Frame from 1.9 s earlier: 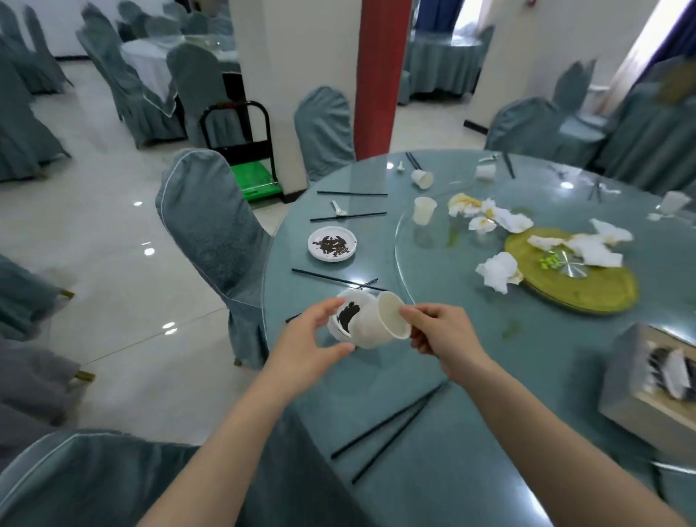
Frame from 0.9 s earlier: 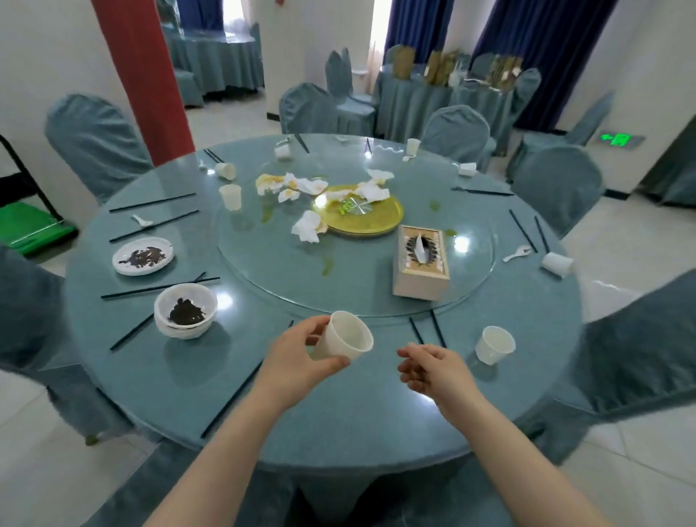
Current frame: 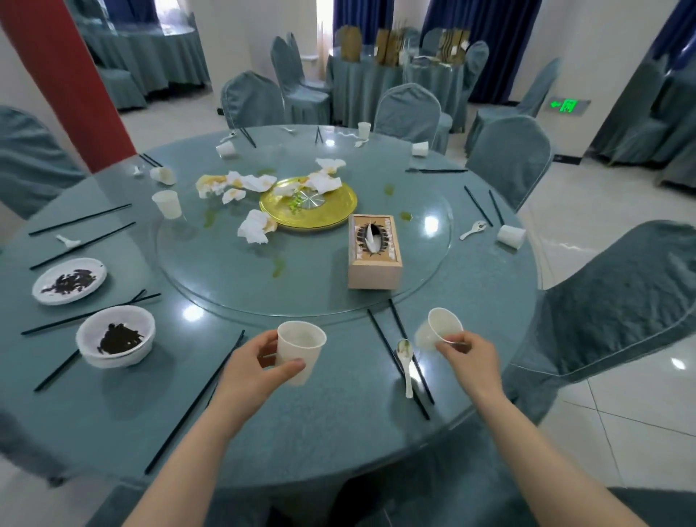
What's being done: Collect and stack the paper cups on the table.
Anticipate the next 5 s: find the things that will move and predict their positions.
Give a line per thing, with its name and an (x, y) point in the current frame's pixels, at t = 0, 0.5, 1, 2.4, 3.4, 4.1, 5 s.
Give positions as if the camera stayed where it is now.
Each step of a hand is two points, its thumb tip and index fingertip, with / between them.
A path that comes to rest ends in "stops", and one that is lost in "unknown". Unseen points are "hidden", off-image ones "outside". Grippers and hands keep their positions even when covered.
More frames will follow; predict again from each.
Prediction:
white paper cup (stack base): (298, 350) (345, 403) (690, 365) (666, 187) (620, 211) outside outside
white paper cup: (438, 329) (462, 375) outside outside outside outside hidden
white paper cup: (511, 236) (511, 236) (511, 236) (511, 236) (513, 238) (555, 236) outside
left hand: (301, 369)/(292, 337) (348, 437)/(339, 370) outside (683, 189)/(645, 175) (625, 213)/(614, 205) outside outside
right hand: (437, 343)/(442, 342) (475, 391)/(495, 329) outside outside (540, 228)/(522, 228) (592, 236)/(570, 219) outside

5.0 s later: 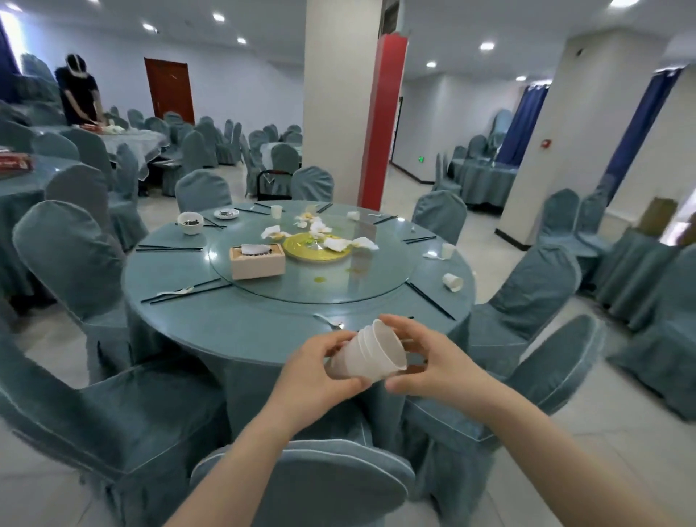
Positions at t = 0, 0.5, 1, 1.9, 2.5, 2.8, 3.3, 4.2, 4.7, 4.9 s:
white paper cup (stack base): (355, 360) (539, 349) (530, 286) (544, 250) (510, 262) (498, 265) (489, 258) (476, 242) (513, 231) (537, 224)
white paper cup: (380, 347) (535, 336) (504, 271) (512, 246) (482, 263) (473, 268) (470, 261) (458, 244) (487, 233) (506, 224)
white paper cup: (452, 283) (452, 283) (452, 283) (452, 283) (452, 283) (452, 283) (454, 279) (448, 252) (490, 234) (523, 209)
white paper cup: (447, 251) (447, 251) (447, 251) (447, 251) (447, 251) (447, 251) (447, 251) (451, 255) (492, 238) (524, 213)
left hand: (367, 384)/(361, 337) (545, 361)/(539, 329) (539, 285)/(517, 272) (548, 249)/(537, 243) (513, 261)/(502, 258) (503, 262)/(488, 264) (491, 257)/(484, 256) (478, 243)/(471, 238) (522, 228)/(502, 231) (541, 223)/(530, 220)
right hand: (382, 383)/(377, 316) (591, 347)/(576, 323) (659, 300)/(654, 291) (593, 253)/(586, 251) (517, 261)/(508, 258) (485, 274)/(470, 264) (461, 280)/(448, 274) (454, 255)/(445, 246) (498, 240)/(486, 228) (529, 217)/(522, 202)

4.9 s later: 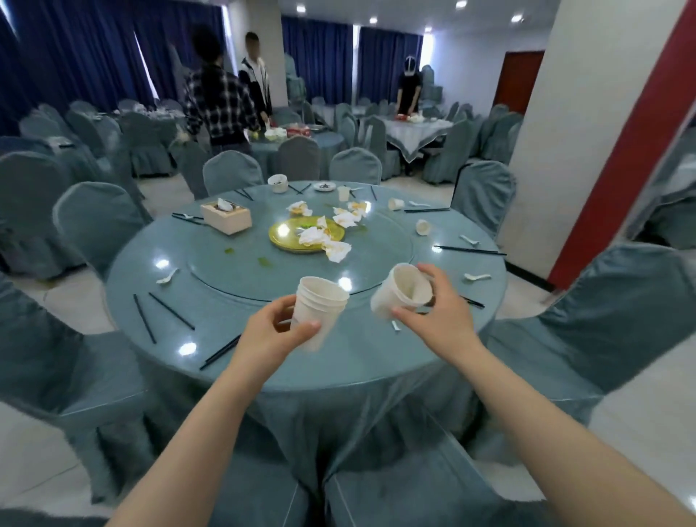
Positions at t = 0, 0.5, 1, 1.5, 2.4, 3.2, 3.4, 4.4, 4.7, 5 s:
white paper cup (stack base): (315, 318) (524, 257) outside outside outside (608, 167) (585, 167) (494, 189) (472, 191) (458, 201)
white paper cup: (407, 288) (641, 189) outside outside hidden hidden hidden hidden hidden hidden
white paper cup: (395, 297) (609, 206) outside hidden hidden hidden hidden hidden hidden hidden
left hand: (320, 324)/(309, 299) (527, 286)/(517, 234) outside outside outside (611, 174)/(606, 164) (587, 173)/(584, 164) (499, 193)/(496, 189) (478, 190)/(470, 195) (464, 202)/(460, 202)
right hand: (390, 312)/(410, 270) (612, 228)/(655, 152) outside outside outside (632, 157)/(626, 157) (587, 159)/(582, 157) (455, 208)/(447, 207) (430, 221)/(416, 219) (430, 230)/(412, 229)

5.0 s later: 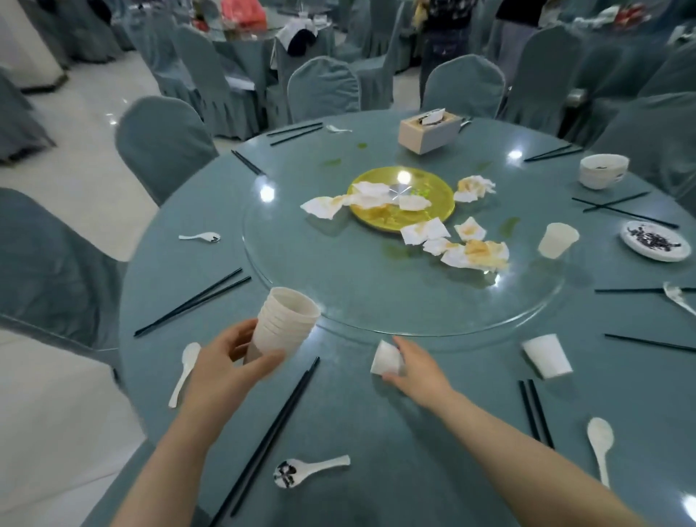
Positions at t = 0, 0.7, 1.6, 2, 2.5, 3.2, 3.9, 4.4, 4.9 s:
white paper cup (stack base): (282, 327) (385, 314) (407, 320) (408, 332) (464, 431) hidden hidden hidden hidden
white paper cup: (387, 360) (439, 300) (432, 311) (436, 321) (520, 434) hidden hidden hidden hidden
white paper cup: (547, 355) (547, 355) (543, 345) (525, 356) (638, 508) hidden hidden hidden hidden
left hand: (282, 357)/(266, 322) (385, 344)/(387, 304) (393, 350)/(399, 313) (393, 363)/(396, 325) (429, 457)/(444, 415) unknown
right hand: (381, 378)/(394, 340) (429, 320)/(445, 275) (536, 359)/(553, 334) (508, 364)/(535, 338) (593, 516)/outside unknown

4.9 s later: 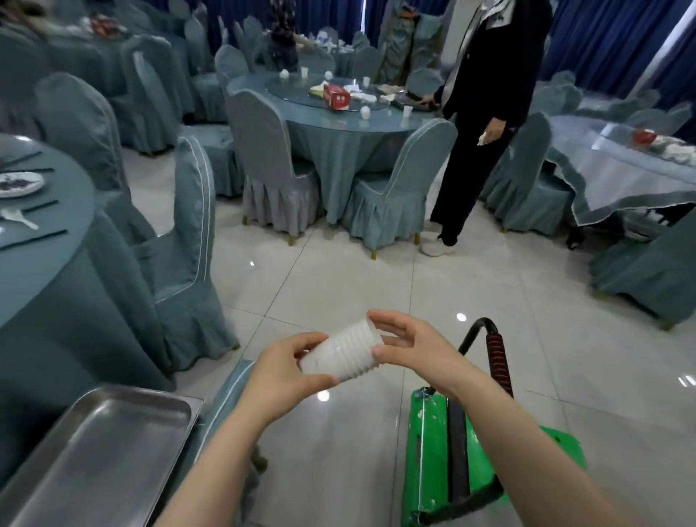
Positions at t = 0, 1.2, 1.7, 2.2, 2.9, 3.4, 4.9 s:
white paper cup (stack base): (344, 353) (187, 173) (25, 152) outside outside outside outside
white paper cup: (371, 339) (185, 157) (17, 135) outside outside hidden hidden
left hand: (334, 383)/(333, 344) (198, 186)/(177, 173) (47, 170)/(19, 155) outside outside outside outside
right hand: (371, 350)/(369, 312) (236, 160)/(228, 166) (106, 147)/(98, 153) outside outside outside outside

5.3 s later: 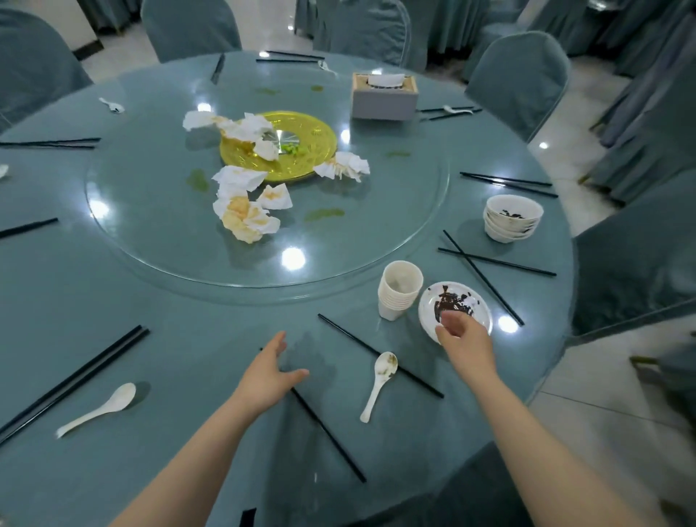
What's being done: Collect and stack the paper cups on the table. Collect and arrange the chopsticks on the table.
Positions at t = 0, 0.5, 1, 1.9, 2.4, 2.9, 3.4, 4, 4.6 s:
pair of black chopsticks: (489, 269) (489, 269) (486, 261) (455, 274) (384, 368) (401, 337) (337, 381) (281, 389) (178, 364)
black chopstick: (381, 355) (381, 355) (381, 355) (381, 355) (381, 355) (381, 355) (358, 393) (281, 389) (178, 363)
black chopstick: (319, 422) (319, 422) (319, 422) (319, 422) (319, 422) (319, 422) (319, 422) (280, 389) (180, 363)
white soup spoon: (380, 382) (380, 382) (380, 382) (380, 382) (380, 382) (392, 339) (401, 350) stops
left hand: (307, 371)/(282, 331) (359, 389)/(312, 326) (354, 388)/(313, 322) (337, 380)/(321, 338) (297, 410)/(295, 372) (282, 453)/(286, 396) (270, 445)/(269, 404) (149, 490)/(154, 458) (12, 498)/(18, 467)
right hand: (438, 328)/(440, 314) (500, 341)/(496, 334) (472, 275)/(497, 256) (477, 307)/(473, 302) (371, 395)/(395, 405) (415, 360)/(421, 358) (332, 396)/(347, 382) (304, 411)/(314, 409) (200, 386)/(210, 404)

